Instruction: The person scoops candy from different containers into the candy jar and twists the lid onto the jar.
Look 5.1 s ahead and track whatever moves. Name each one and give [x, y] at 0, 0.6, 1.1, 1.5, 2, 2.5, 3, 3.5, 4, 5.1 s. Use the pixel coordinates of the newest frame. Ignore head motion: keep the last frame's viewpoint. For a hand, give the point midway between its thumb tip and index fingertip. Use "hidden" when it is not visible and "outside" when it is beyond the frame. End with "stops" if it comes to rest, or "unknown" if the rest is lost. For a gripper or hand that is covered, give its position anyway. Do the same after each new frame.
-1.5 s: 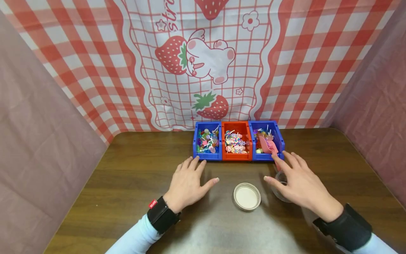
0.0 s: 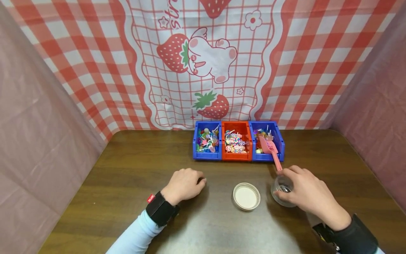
clear candy jar: [284, 190] [287, 195] [284, 201] [282, 204] [275, 211] [269, 218] [260, 224] [246, 222] [237, 220] [234, 215]
right hand: [277, 184] [279, 191] [276, 198] [274, 202] [269, 209] [263, 216] [254, 224] [241, 222] [231, 221] [225, 205]

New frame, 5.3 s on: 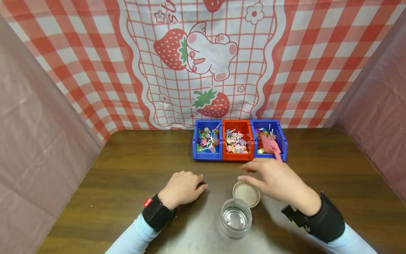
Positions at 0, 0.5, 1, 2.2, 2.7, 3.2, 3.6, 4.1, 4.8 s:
pink plastic scoop: [272, 146] [272, 146] [271, 146] [275, 141] [281, 140] [279, 138] [277, 140] [275, 140] [269, 136]
left hand: [207, 185] [207, 185] [208, 185] [207, 185] [207, 184] [208, 185] [209, 182] [203, 144] [201, 123]
right hand: [242, 175] [280, 157] [281, 159] [290, 139] [293, 139] [292, 140] [288, 143] [284, 141] [279, 133]

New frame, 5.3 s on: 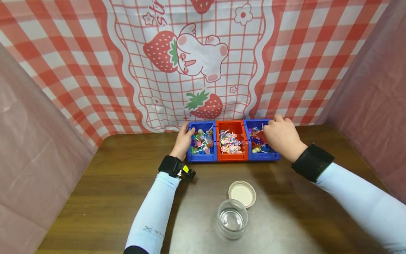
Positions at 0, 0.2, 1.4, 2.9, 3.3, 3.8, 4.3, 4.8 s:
pink plastic scoop: [262, 137] [262, 137] [266, 134] [267, 148] [268, 148] [266, 145] [265, 144] [265, 142]
left hand: [195, 124] [196, 125] [195, 137] [195, 146] stops
right hand: [271, 132] [271, 131] [275, 131] [269, 136] [272, 140] [273, 143] [275, 141] [277, 139]

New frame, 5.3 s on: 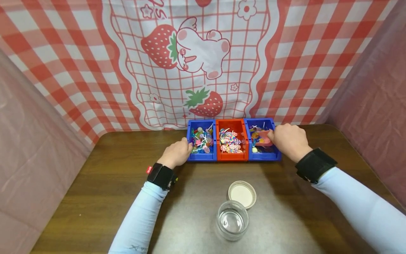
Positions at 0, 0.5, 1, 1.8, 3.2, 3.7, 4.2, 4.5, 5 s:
pink plastic scoop: [265, 139] [266, 137] [267, 135] [262, 133] [265, 137] [250, 172] [246, 201] [245, 206] [244, 207]
blue and yellow candies: hidden hidden hidden [257, 135] [256, 140] [240, 179] [237, 207] [237, 211] [233, 217]
right hand: [279, 136] [280, 135] [282, 133] [277, 132] [280, 137] [265, 166] [260, 186] [258, 192] [256, 193]

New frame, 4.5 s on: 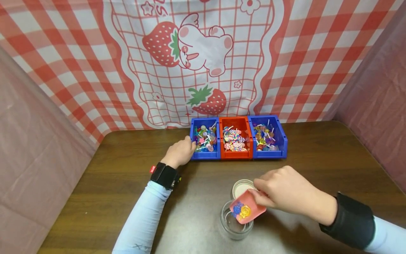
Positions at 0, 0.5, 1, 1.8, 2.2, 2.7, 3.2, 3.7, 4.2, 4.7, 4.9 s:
pink plastic scoop: [249, 206] [248, 207] [254, 193] [274, 128] [272, 129] [269, 133] stops
blue and yellow candies: [242, 210] [237, 216] [234, 221] stops
right hand: [262, 192] [261, 193] [270, 180] [288, 124] [284, 125] [279, 128] [281, 131] stops

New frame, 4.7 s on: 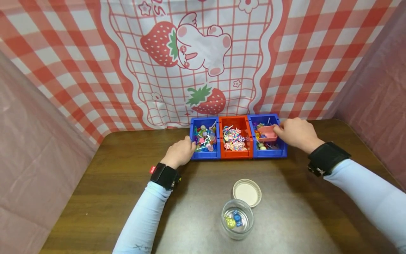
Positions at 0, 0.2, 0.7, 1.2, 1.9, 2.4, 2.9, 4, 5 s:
pink plastic scoop: [268, 133] [267, 134] [269, 132] [271, 132] [272, 131] [274, 129] [279, 128] [262, 151] [251, 198]
yellow, red and purple candies: hidden hidden [259, 133] [261, 133] [262, 133] [263, 130] [267, 129] [250, 155] [241, 204]
right hand: [283, 131] [282, 132] [284, 130] [286, 132] [288, 130] [292, 128] [294, 128] [276, 149] [266, 185]

